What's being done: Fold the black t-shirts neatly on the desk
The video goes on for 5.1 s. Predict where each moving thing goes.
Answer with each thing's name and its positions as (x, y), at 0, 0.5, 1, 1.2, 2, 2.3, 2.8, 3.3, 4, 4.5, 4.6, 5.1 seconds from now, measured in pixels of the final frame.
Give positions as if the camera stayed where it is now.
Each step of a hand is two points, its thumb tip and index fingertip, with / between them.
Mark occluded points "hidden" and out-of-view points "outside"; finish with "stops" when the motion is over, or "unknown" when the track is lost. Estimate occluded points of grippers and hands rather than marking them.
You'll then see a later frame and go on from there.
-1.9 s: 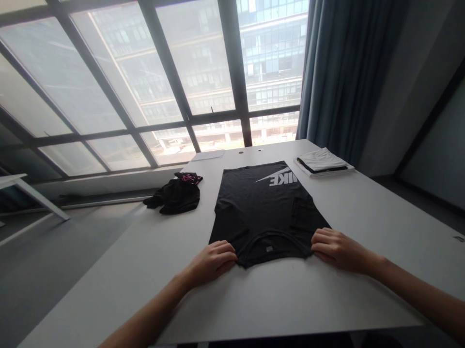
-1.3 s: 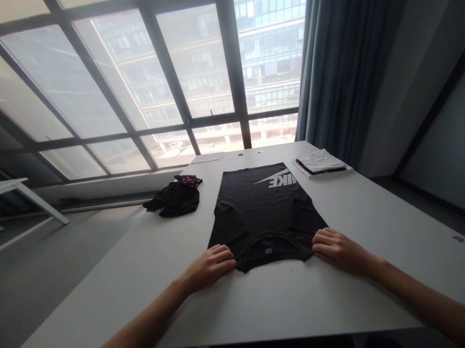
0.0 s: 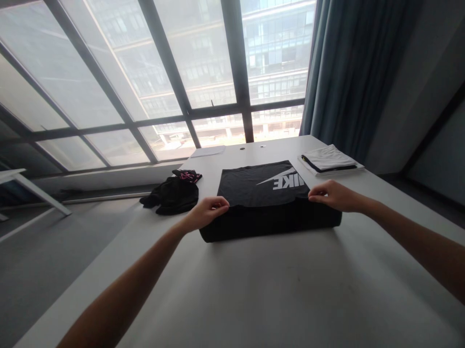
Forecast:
black Nike t-shirt: (267, 201) (263, 195) (263, 192) stops
left hand: (230, 207)/(228, 211) (239, 193)/(235, 196) (239, 190)/(234, 193) (239, 191)/(235, 194) (235, 190)/(236, 191) (233, 187)/(235, 186) (242, 210)/(238, 200) (239, 207)/(235, 198) (221, 198)/(218, 197) (220, 198)/(219, 195) (219, 198)/(219, 195) (302, 198)/(308, 197)
right hand: (308, 199)/(310, 202) (286, 186)/(289, 188) (289, 183)/(289, 185) (288, 184)/(288, 186) (286, 181)/(287, 182) (287, 179)/(287, 181) (284, 197)/(286, 190) (293, 191)/(293, 186) (307, 190)/(307, 190) (309, 191)/(310, 190) (312, 194)/(310, 191) (323, 204)/(310, 190)

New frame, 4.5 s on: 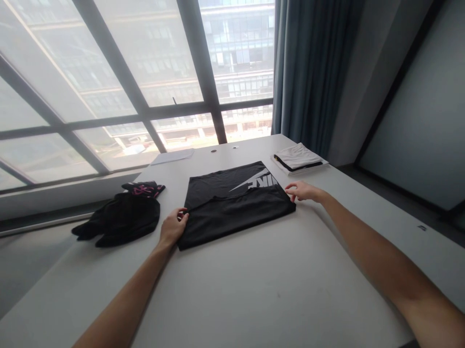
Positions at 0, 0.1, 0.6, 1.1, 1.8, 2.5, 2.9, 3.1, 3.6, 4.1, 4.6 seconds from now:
left hand: (188, 213)/(187, 210) (187, 214)/(187, 210) (277, 204)/(283, 202) (282, 204)/(284, 195) (280, 198)/(285, 190) (281, 200)/(284, 194) (279, 198)/(283, 191) (278, 196)/(282, 188) (277, 196)/(279, 188) (276, 196)/(278, 189) (284, 207)/(287, 199)
right hand: (283, 194)/(284, 193) (287, 197)/(285, 193) (297, 206)/(284, 193) (297, 205)/(286, 196) (294, 203)/(288, 189) (291, 204)/(285, 190) (290, 207)/(282, 192) (290, 206)/(283, 190) (288, 213)/(280, 198) (290, 212)/(281, 197) (295, 212)/(285, 201)

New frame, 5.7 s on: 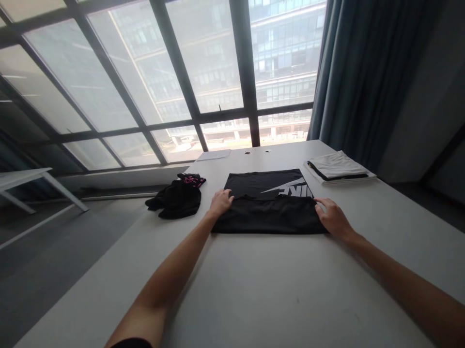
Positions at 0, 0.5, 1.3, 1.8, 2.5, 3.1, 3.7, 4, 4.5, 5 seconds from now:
black Nike t-shirt: (267, 202) (267, 203) (265, 200) (264, 199) (263, 199) (264, 200) (264, 203) (264, 203) (264, 203) (260, 218)
left hand: (235, 196)/(234, 192) (227, 201)/(224, 202) (240, 199)/(242, 194) (244, 205)/(244, 199) (304, 215)/(309, 211) (318, 220)/(321, 209) (312, 212)/(315, 203) (257, 202)/(259, 195) (219, 229)/(223, 217) (205, 244)/(208, 235)
right hand: (317, 204)/(312, 199) (309, 200)/(310, 199) (301, 196)/(297, 192) (322, 189)/(317, 189) (328, 224)/(325, 223) (323, 223)/(321, 224) (325, 216)/(321, 210) (311, 224)/(305, 212) (317, 234)/(308, 220) (307, 235)/(302, 224)

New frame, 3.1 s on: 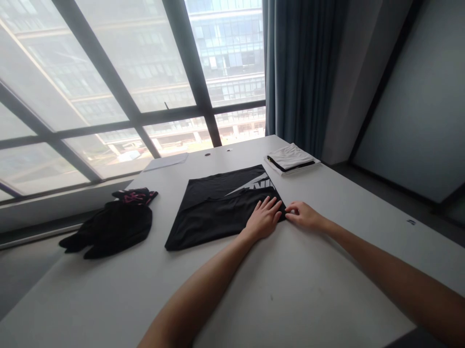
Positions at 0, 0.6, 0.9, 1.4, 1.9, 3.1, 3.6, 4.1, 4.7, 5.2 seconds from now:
black Nike t-shirt: (226, 206) (225, 211) (225, 211) (225, 211) (219, 231) (222, 240) stops
left hand: (281, 213)/(283, 202) (275, 207)/(277, 198) (222, 209)/(224, 200) (178, 253)/(184, 236) (160, 278)/(165, 264) (140, 275)/(151, 256) (150, 272)/(155, 247) (201, 253)/(196, 235) (231, 229)/(225, 213) (218, 227)/(212, 215)
right hand: (286, 215)/(284, 216) (286, 207)/(283, 203) (276, 218)/(270, 207) (282, 227)/(274, 215) (274, 230)/(269, 220) (275, 231)/(270, 220) (275, 231)/(269, 221) (275, 232)/(267, 217) (243, 225)/(245, 208) (255, 213)/(258, 200)

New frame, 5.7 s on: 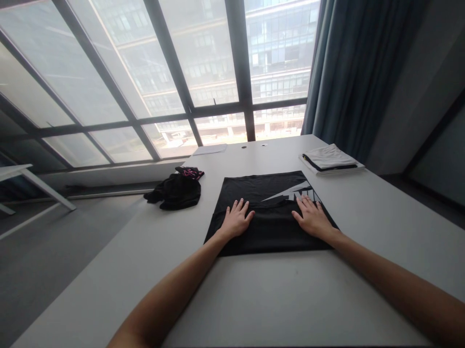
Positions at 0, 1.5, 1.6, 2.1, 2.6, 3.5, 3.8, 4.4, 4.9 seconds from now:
left hand: (253, 212)/(248, 202) (258, 221)/(258, 206) unknown
right hand: (294, 212)/(297, 199) (293, 211)/(293, 199) (298, 210)/(299, 198) (302, 209)/(305, 198) (302, 210)/(306, 199) (326, 246)/(312, 224) (340, 252)/(329, 246) (345, 246)/(331, 246) (345, 246)/(333, 245)

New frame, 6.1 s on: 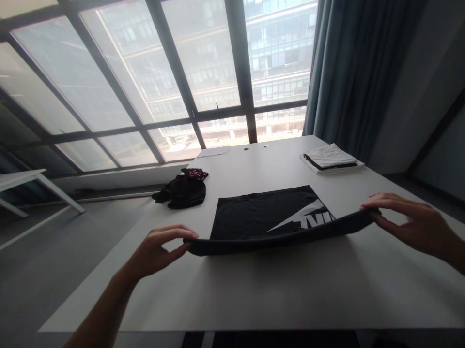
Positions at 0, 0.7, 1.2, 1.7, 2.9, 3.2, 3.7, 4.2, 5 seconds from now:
black Nike t-shirt: (272, 222) (271, 216) (271, 214) (269, 216) (256, 212) (254, 212) (258, 214) stops
left hand: (190, 244)/(197, 239) (225, 198)/(225, 199) (225, 196)/(224, 198) (225, 197)/(225, 199) (314, 207)/(316, 198) (315, 209)/(316, 198) (298, 199)/(305, 187) (292, 196)/(293, 187) (241, 204)/(243, 196)
right hand: (372, 217)/(362, 206) (312, 185)/(310, 182) (310, 181)/(307, 182) (307, 186)/(305, 185) (332, 213)/(326, 203) (336, 218)/(329, 209) (304, 187)/(301, 183) (300, 196)/(301, 188) (299, 196)/(301, 187)

